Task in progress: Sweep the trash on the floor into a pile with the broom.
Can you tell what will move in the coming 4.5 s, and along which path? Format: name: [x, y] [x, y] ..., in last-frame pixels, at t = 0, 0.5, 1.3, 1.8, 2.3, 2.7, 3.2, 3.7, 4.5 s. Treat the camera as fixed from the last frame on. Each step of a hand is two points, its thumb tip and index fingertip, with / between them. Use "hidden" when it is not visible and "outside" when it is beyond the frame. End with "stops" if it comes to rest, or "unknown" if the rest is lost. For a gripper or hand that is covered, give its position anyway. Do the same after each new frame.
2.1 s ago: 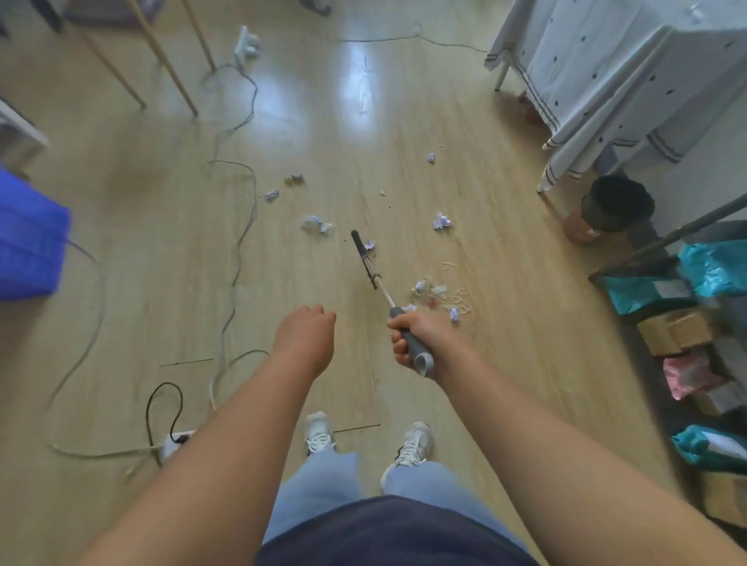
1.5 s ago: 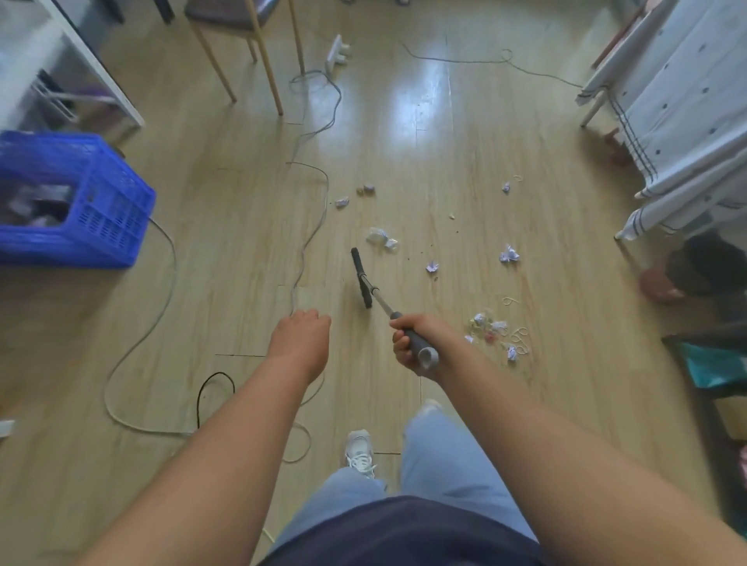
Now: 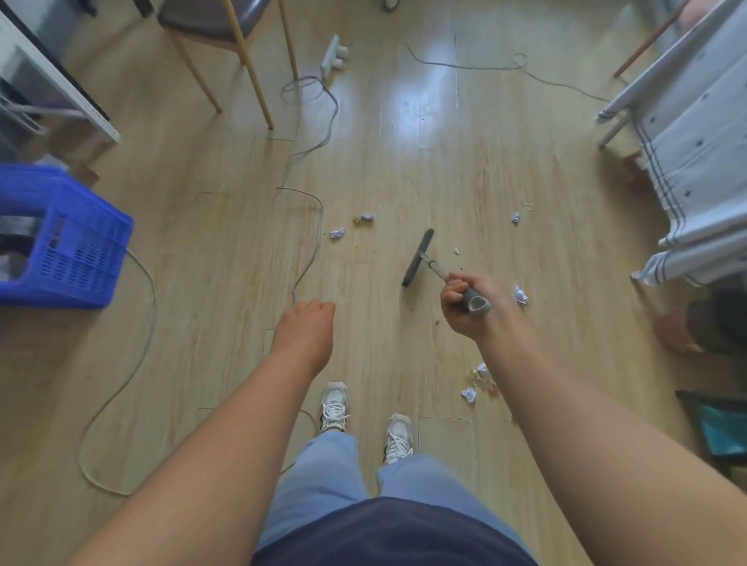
gray-handled broom: [441, 273] [330, 220] [385, 163] [406, 147] [468, 179] [485, 188] [511, 119] [590, 139] [594, 45]
crumpled pale wrapper: [422, 285] [437, 260] hidden hidden hidden hidden hidden hidden hidden
left hand: [312, 322]/[327, 304] [260, 286]/[281, 273] [298, 213]/[315, 208] [327, 182]/[343, 178] [358, 152]/[375, 155] [368, 134]/[388, 140] [421, 119]/[436, 127] [490, 102]/[504, 111] [516, 41]/[527, 57]
right hand: [445, 278]/[451, 278] [345, 220]/[346, 218] [394, 167]/[397, 164] [418, 152]/[423, 150] [481, 190]/[487, 188] [485, 192]/[502, 191] [515, 129]/[523, 130] [587, 141]/[599, 136] [595, 58]/[605, 51]

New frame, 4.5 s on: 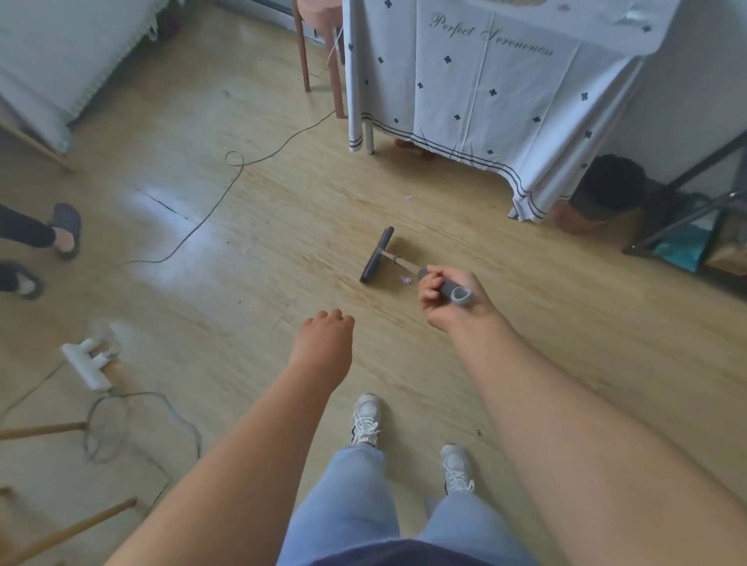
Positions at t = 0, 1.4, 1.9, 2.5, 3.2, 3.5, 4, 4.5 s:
gray-handled broom: [411, 268] [685, 497] [627, 532] outside outside outside outside outside
left hand: [332, 335]/[349, 316] [530, 466]/[542, 446] [500, 470]/[515, 453] [494, 511]/[509, 492] outside outside outside outside
right hand: [424, 274]/[436, 273] [688, 524]/[707, 535] outside outside outside outside outside outside

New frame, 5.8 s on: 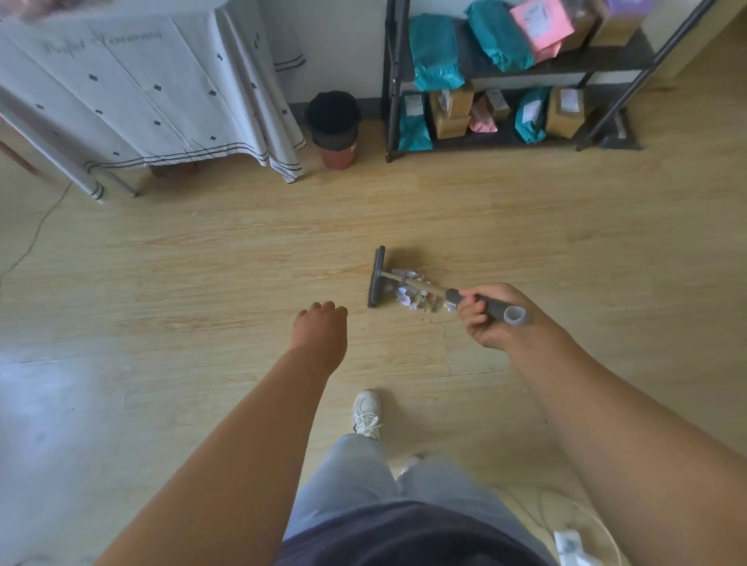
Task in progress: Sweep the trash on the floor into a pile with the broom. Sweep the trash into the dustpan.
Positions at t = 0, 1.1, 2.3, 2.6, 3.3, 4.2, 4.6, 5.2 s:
gray-handled broom: [437, 291] [518, 252] [493, 332] [453, 353] [537, 333] outside outside outside
left hand: [327, 321]/[341, 308] [423, 262]/[430, 252] [347, 311]/[362, 299] [334, 327]/[352, 314] [400, 295]/[419, 283] [714, 151]/[719, 153] outside outside
right hand: [458, 298]/[459, 296] [549, 267]/[534, 258] [505, 357]/[500, 356] [458, 371]/[459, 377] [534, 352]/[542, 356] outside outside outside

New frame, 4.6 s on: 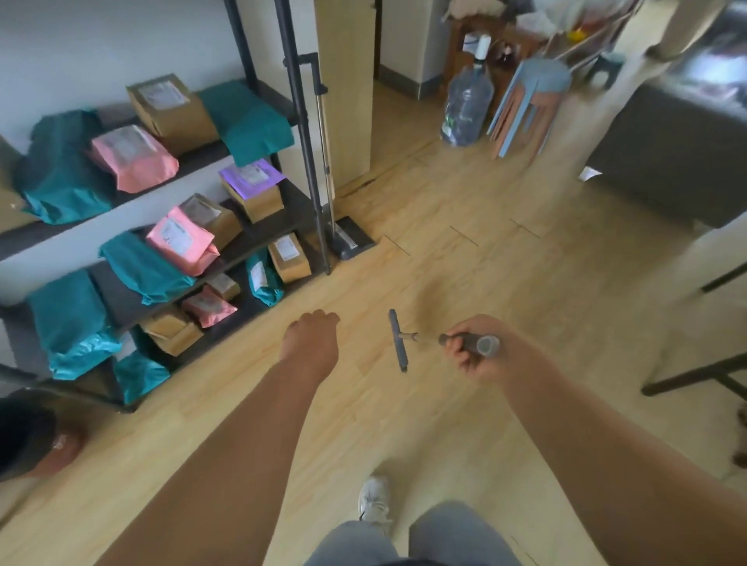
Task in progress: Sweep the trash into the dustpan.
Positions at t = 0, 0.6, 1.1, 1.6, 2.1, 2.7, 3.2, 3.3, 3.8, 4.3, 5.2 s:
gray-handled broom: [434, 340] [437, 172] [398, 105] [381, 75] [379, 76] [399, 94] [416, 117] [419, 119] [446, 152] [406, 251] [274, 463]
long-handled dark dustpan: [347, 237] [347, 237] [347, 237] [365, 97] [368, 96] [374, 103] [402, 130] [407, 134] [429, 183] [420, 300] [332, 560]
left hand: [318, 332]/[336, 313] [368, 173]/[376, 168] [350, 103]/[351, 93] [324, 61]/[315, 36] [331, 66]/[324, 69] [361, 79]/[358, 78] [365, 93]/[356, 89] [366, 96]/[355, 93] [378, 151]/[363, 151] [345, 308]/[337, 325] outside
right hand: [448, 341]/[446, 341] [448, 173]/[448, 166] [404, 105]/[406, 95] [381, 77]/[380, 74] [378, 79]/[378, 74] [399, 98]/[400, 91] [419, 119]/[417, 118] [422, 121]/[420, 119] [447, 153]/[451, 144] [409, 251]/[410, 249] [296, 452]/[301, 448]

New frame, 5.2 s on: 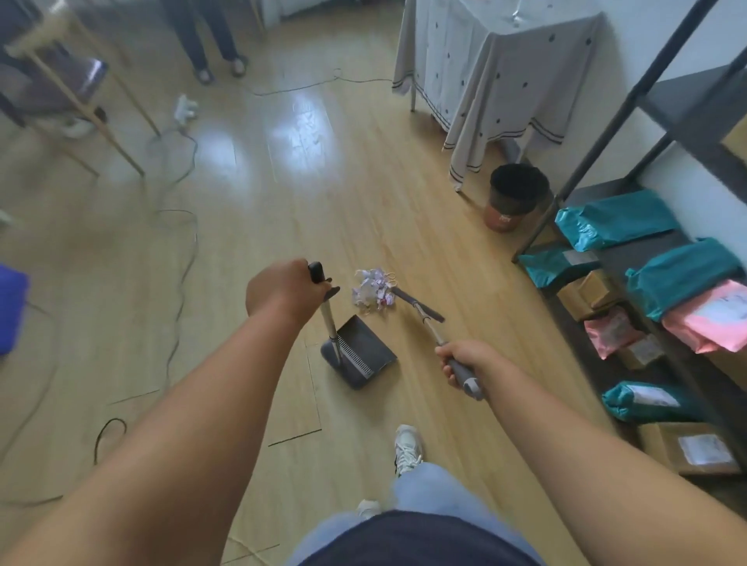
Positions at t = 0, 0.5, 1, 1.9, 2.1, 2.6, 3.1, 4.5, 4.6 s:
gray-handled broom: [437, 335] [416, 294] [395, 312] [376, 258] [365, 278] [347, 299] [373, 243] [343, 304] [343, 302]
long-handled dark dustpan: [356, 351] [345, 313] [322, 309] [306, 291] [298, 288] [279, 303] [291, 272] [263, 288] [258, 289]
left hand: [328, 280]/[311, 290] [301, 248]/[284, 255] [287, 240]/[276, 246] [272, 222]/[257, 226] [275, 221]/[260, 225] [264, 232]/[251, 236] [265, 211]/[250, 215] [243, 225]/[227, 230] [241, 227]/[223, 232]
right hand: [438, 355]/[439, 359] [421, 314]/[423, 317] [411, 328]/[409, 331] [388, 270]/[389, 271] [379, 289]/[379, 290] [371, 302]/[371, 306] [387, 253]/[387, 256] [367, 314]/[369, 319] [369, 310]/[368, 313]

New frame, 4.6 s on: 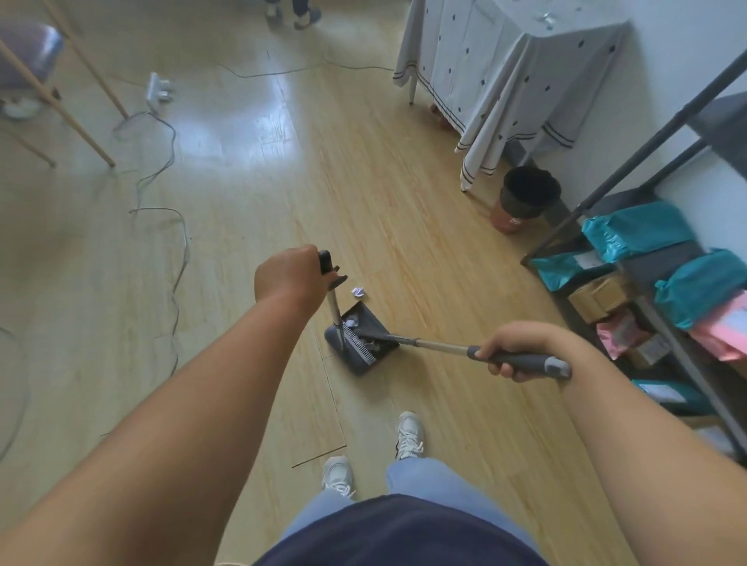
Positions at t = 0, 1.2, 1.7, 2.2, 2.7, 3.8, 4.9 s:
gray-handled broom: [448, 348] [439, 373] [414, 395] [405, 301] [377, 311] [334, 412] [323, 397]
long-handled dark dustpan: [358, 338] [321, 382] [308, 393] [311, 339] [301, 321] [227, 391] [206, 396]
left hand: [334, 266]/[313, 273] [290, 295]/[272, 298] [278, 307]/[259, 312] [265, 269]/[249, 279] [259, 252]/[242, 260] [206, 302]/[178, 310] [198, 309]/[173, 314]
right hand: [483, 358]/[482, 362] [465, 395]/[464, 398] [442, 408]/[443, 412] [417, 318]/[415, 321] [395, 326]/[394, 336] [357, 433]/[350, 442] [345, 408]/[342, 417]

